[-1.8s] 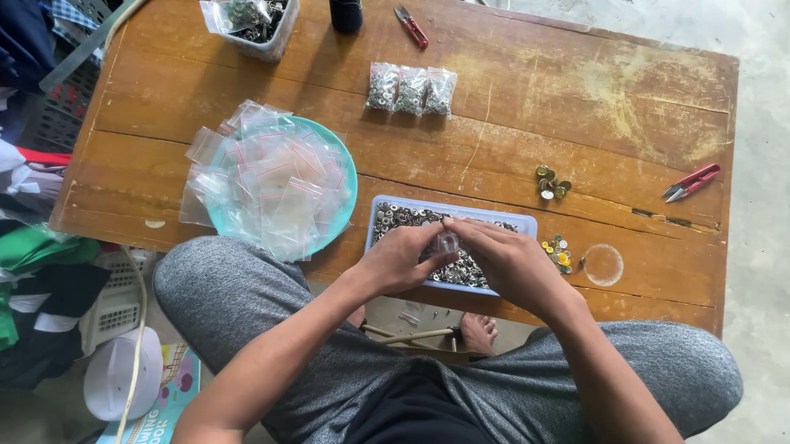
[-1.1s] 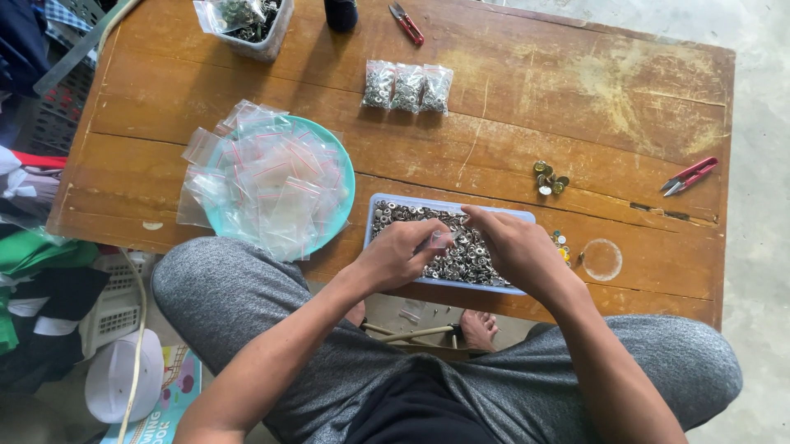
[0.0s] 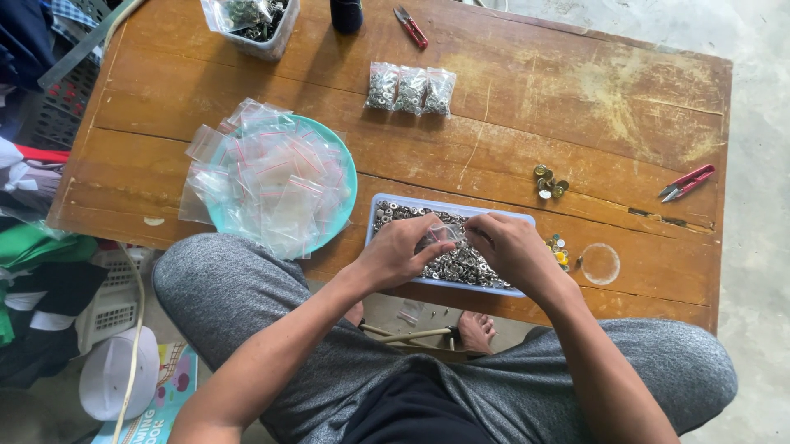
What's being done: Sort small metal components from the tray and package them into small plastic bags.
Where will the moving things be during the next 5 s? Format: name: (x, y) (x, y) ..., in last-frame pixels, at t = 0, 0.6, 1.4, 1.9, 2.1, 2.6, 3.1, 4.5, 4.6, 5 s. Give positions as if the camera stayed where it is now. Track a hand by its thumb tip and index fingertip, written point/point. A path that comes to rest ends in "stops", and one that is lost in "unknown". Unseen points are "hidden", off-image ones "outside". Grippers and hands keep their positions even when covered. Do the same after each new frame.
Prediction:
left hand: (454, 243)/(441, 244) (452, 244)/(440, 239) (454, 246)/(440, 242) (455, 257)/(444, 247) (456, 258)/(445, 248) (458, 253)/(444, 247) (459, 254)/(448, 246) (449, 269)/(454, 245) stops
right hand: (471, 236)/(465, 229) (473, 238)/(464, 230) (472, 235)/(464, 231) (464, 243)/(462, 234) (462, 244)/(457, 234) (462, 239)/(451, 229) (465, 239)/(457, 228) (465, 242)/(459, 239) (462, 248)/(455, 243) (453, 247)/(448, 243)

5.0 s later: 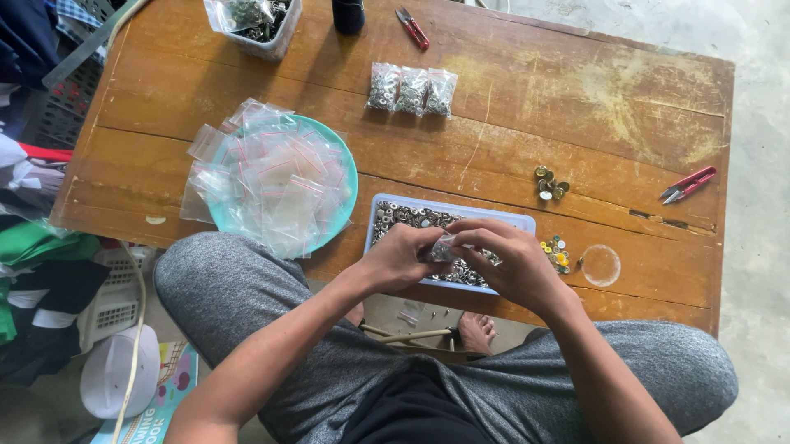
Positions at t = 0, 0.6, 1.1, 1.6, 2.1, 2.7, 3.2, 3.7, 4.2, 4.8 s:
small clear zip bag of metal parts: (442, 249) (438, 249) (436, 253) (438, 252) (437, 252) (438, 247) (433, 232) (436, 241) stops
left hand: (452, 270)/(450, 255) (453, 267)/(444, 265) (458, 263)/(440, 267) (461, 266)/(448, 261) (458, 274)/(457, 251) (459, 266)/(452, 237) (457, 247)/(449, 221) (459, 254)/(458, 229) stops
right hand: (455, 249)/(449, 245) (457, 250)/(449, 244) (453, 258)/(452, 253) (456, 258)/(449, 255) (457, 257)/(449, 255) (457, 262)/(447, 254) (470, 232)/(472, 212) (450, 266)/(446, 234) (462, 256)/(467, 251) (446, 256)/(443, 241)

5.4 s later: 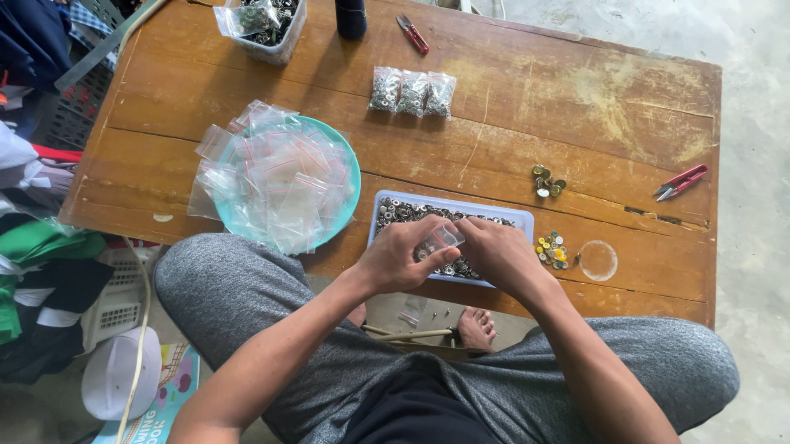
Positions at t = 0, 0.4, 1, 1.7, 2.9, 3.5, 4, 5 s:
right hand: (466, 246)/(462, 238) (462, 245)/(459, 234) (465, 239)/(456, 228) (467, 244)/(459, 231) (461, 240)/(456, 229) (467, 239)/(458, 226) (469, 230)/(461, 222) (458, 236)/(451, 227)

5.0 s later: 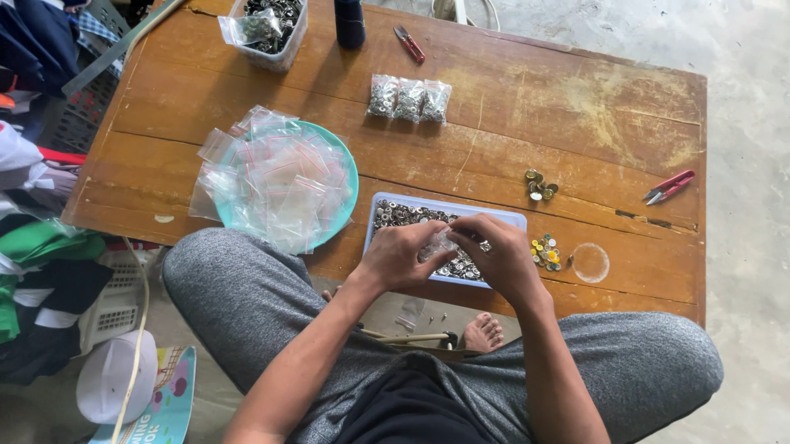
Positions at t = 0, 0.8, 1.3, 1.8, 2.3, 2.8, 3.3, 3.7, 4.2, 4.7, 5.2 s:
right hand: (454, 233)/(448, 224) (454, 240)/(450, 226) (453, 244)/(445, 230) (454, 248)/(450, 235) (455, 246)/(452, 235) (461, 231)/(459, 222) (455, 252)/(449, 235) (458, 241)/(447, 234) (459, 227)/(450, 219) (465, 223)/(455, 218) (464, 219)/(458, 212)

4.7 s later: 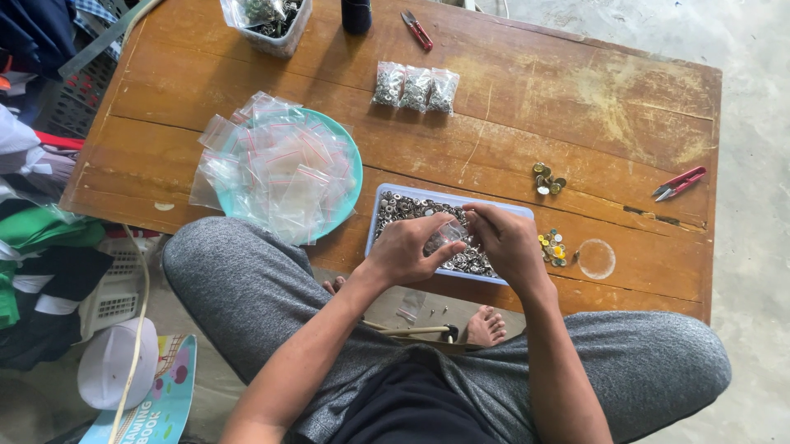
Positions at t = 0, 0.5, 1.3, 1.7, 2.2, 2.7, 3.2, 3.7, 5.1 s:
right hand: (472, 217)/(462, 211) (472, 212)/(465, 205) (463, 225)/(455, 214) (468, 240)/(459, 221) (468, 249)/(467, 238) (471, 237)/(464, 226) (461, 236)/(459, 224) (465, 224)/(456, 217) (465, 224)/(472, 215)

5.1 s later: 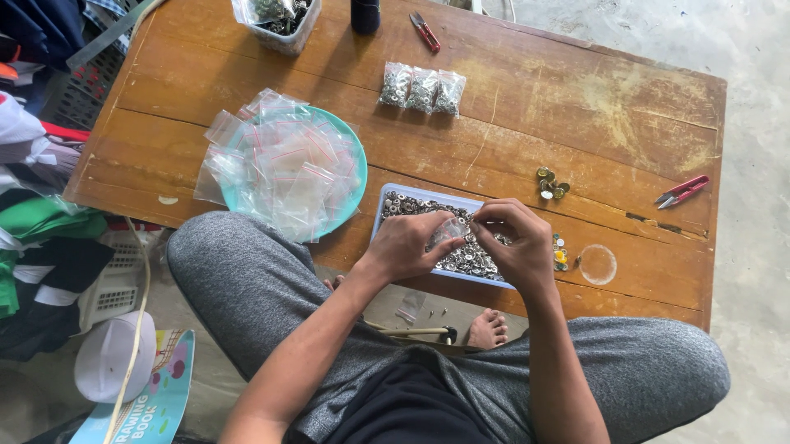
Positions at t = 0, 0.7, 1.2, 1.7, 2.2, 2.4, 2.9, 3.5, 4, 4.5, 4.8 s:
left hand: (462, 241)/(454, 221) (456, 242)/(464, 222) (451, 238)/(461, 225) (451, 239)/(462, 226) (459, 242)/(469, 223) (456, 240)/(467, 223) (458, 245)/(446, 227) (454, 244)/(440, 235) (463, 249)/(459, 211) (458, 238)/(459, 217) (455, 227)/(452, 214)
right hand: (471, 225)/(478, 216) (461, 233)/(466, 225) (461, 239)/(464, 231) (465, 238)/(465, 227) (470, 233)/(461, 226) (468, 237)/(462, 228) (472, 218)/(475, 206) (451, 234)/(446, 228) (462, 224)/(458, 222) (468, 224)/(466, 215) (479, 221)/(484, 188)

